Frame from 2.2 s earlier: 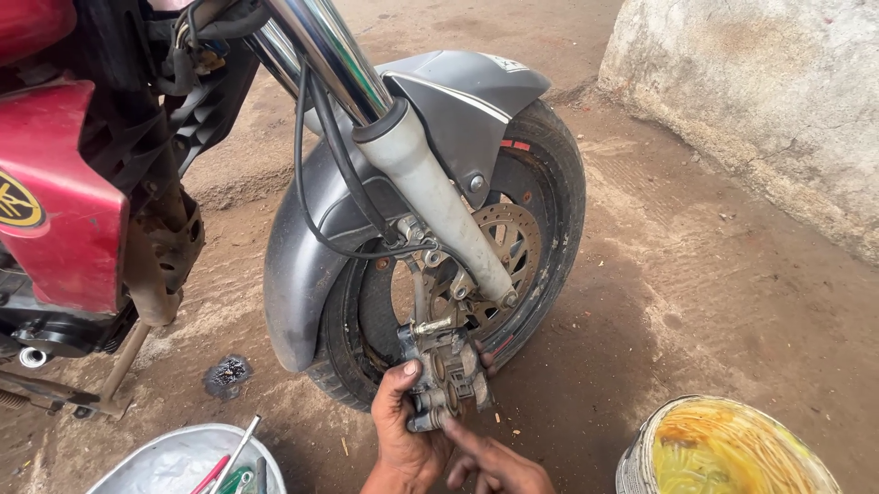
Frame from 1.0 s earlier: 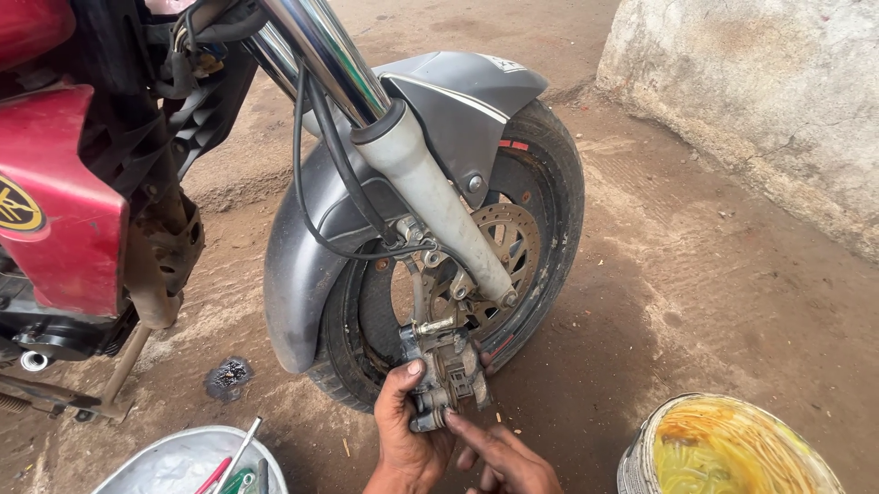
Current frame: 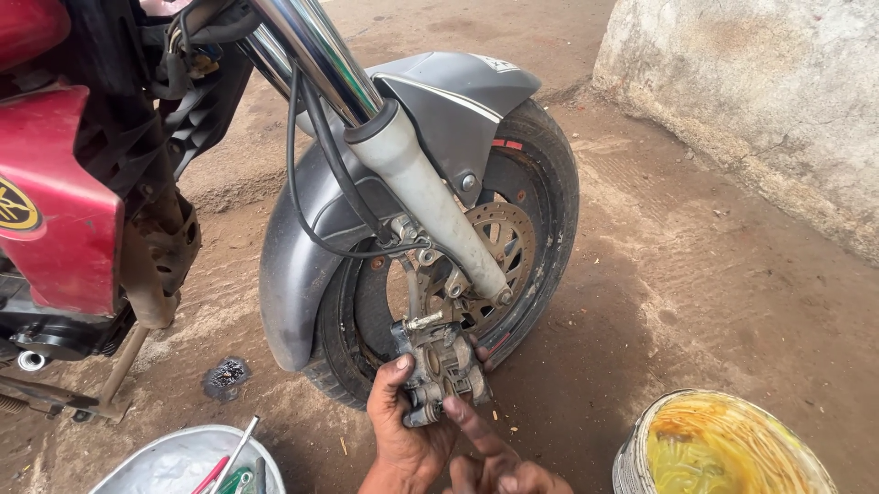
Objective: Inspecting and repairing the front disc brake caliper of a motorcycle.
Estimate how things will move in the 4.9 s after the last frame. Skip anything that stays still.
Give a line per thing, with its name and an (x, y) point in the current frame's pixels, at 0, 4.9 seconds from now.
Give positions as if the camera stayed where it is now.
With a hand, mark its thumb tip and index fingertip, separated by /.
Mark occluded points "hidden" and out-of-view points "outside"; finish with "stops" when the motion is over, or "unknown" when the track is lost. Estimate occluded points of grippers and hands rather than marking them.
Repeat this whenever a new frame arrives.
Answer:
brake caliper body: (438, 366) (449, 349)

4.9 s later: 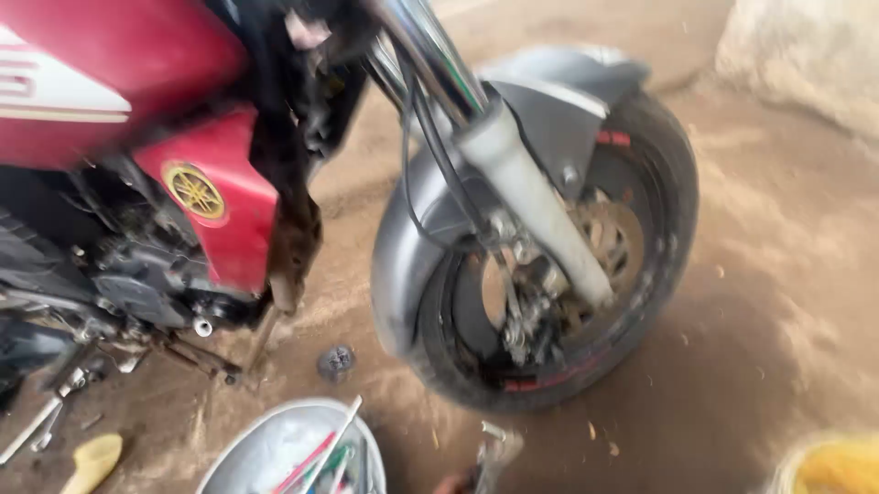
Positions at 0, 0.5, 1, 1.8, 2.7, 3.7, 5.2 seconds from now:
brake caliper body: (526, 333) (526, 333) (526, 333) (558, 350) (577, 340) (579, 346) (583, 350)
metal caliper mounting bracket: hidden outside (595, 482) (718, 298) (644, 341) (631, 342) (634, 341)

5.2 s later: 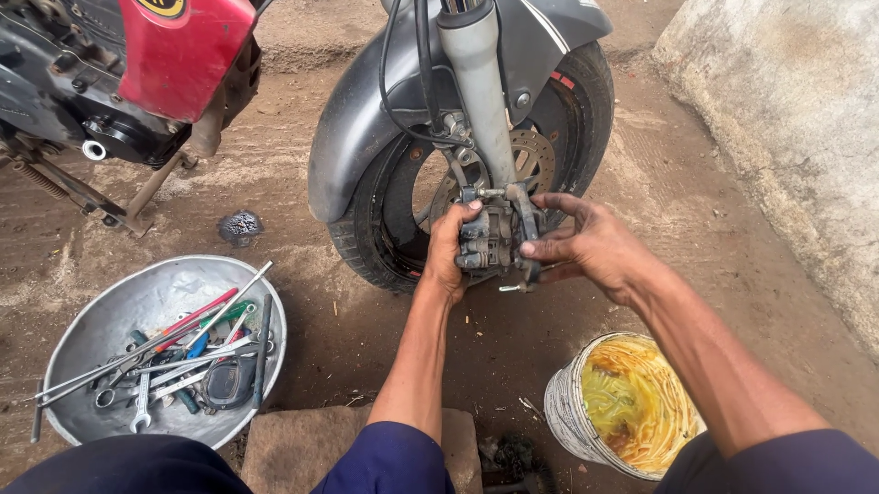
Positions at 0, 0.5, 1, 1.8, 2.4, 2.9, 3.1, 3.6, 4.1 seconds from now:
metal caliper mounting bracket: (526, 233) (533, 236) (536, 236) (547, 239) (552, 237) (550, 240) (551, 228) (524, 216) (520, 217)
left hand: (470, 205)/(494, 211) (472, 209)/(495, 213) (478, 210)/(492, 218) (483, 223)/(490, 221) (491, 231)/(494, 218) (488, 232)/(492, 219) stops
right hand: (528, 250)/(540, 200) (535, 229)/(537, 205) (543, 218)/(539, 208) (554, 217)/(539, 208) (562, 211)/(538, 210) (550, 226)/(542, 218) (567, 218)/(561, 211) (532, 216)/(532, 193) (529, 223)/(528, 194)

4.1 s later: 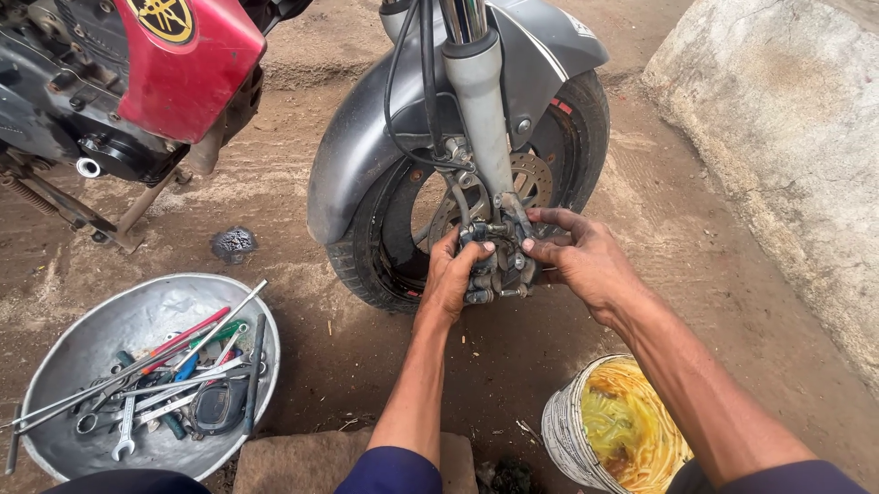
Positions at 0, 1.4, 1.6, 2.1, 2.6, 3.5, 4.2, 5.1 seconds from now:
brake caliper body: (482, 265) (488, 261) (487, 262) (476, 257) (479, 256) (480, 264) (481, 263) (498, 255)
metal caliper mounting bracket: (519, 240) (520, 235) (521, 235) (512, 225) (510, 228) (501, 240) (507, 236) (518, 232)
left hand: (485, 248)/(492, 232) (483, 239)/(492, 235) (483, 241)/(492, 237) (462, 229)/(491, 229) (467, 234)/(493, 235) (478, 240)/(492, 238) (455, 217)/(493, 238) (471, 220)/(484, 227)
right hand: (528, 246)/(527, 218) (523, 250)/(529, 213) (524, 249)/(531, 211) (515, 260)/(540, 199) (514, 273)/(532, 202) (521, 277)/(518, 213) (498, 283)/(514, 213) (490, 272)/(533, 227)

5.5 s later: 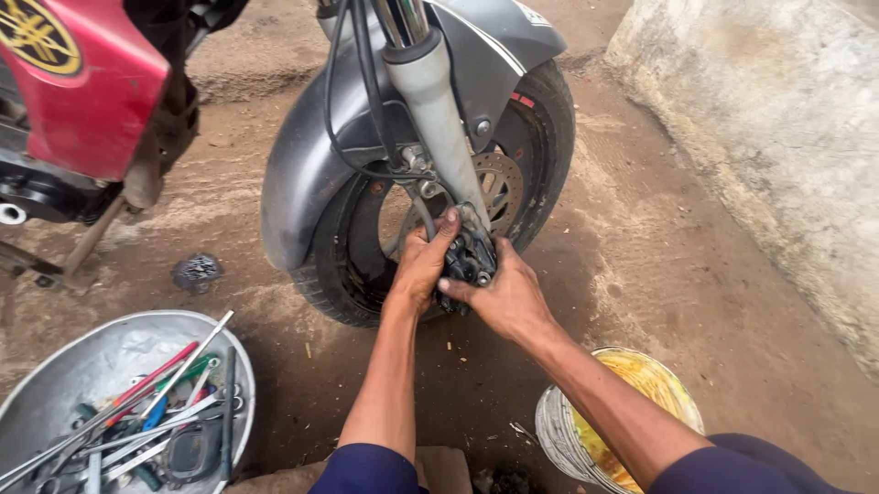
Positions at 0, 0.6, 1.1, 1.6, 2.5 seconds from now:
metal caliper mounting bracket: (479, 240) (469, 245) (472, 237) (471, 229) (470, 216)
left hand: (454, 214)/(466, 222) (464, 233)/(465, 226) (460, 234)/(462, 224) (452, 222)/(461, 218) (441, 212)/(470, 204)

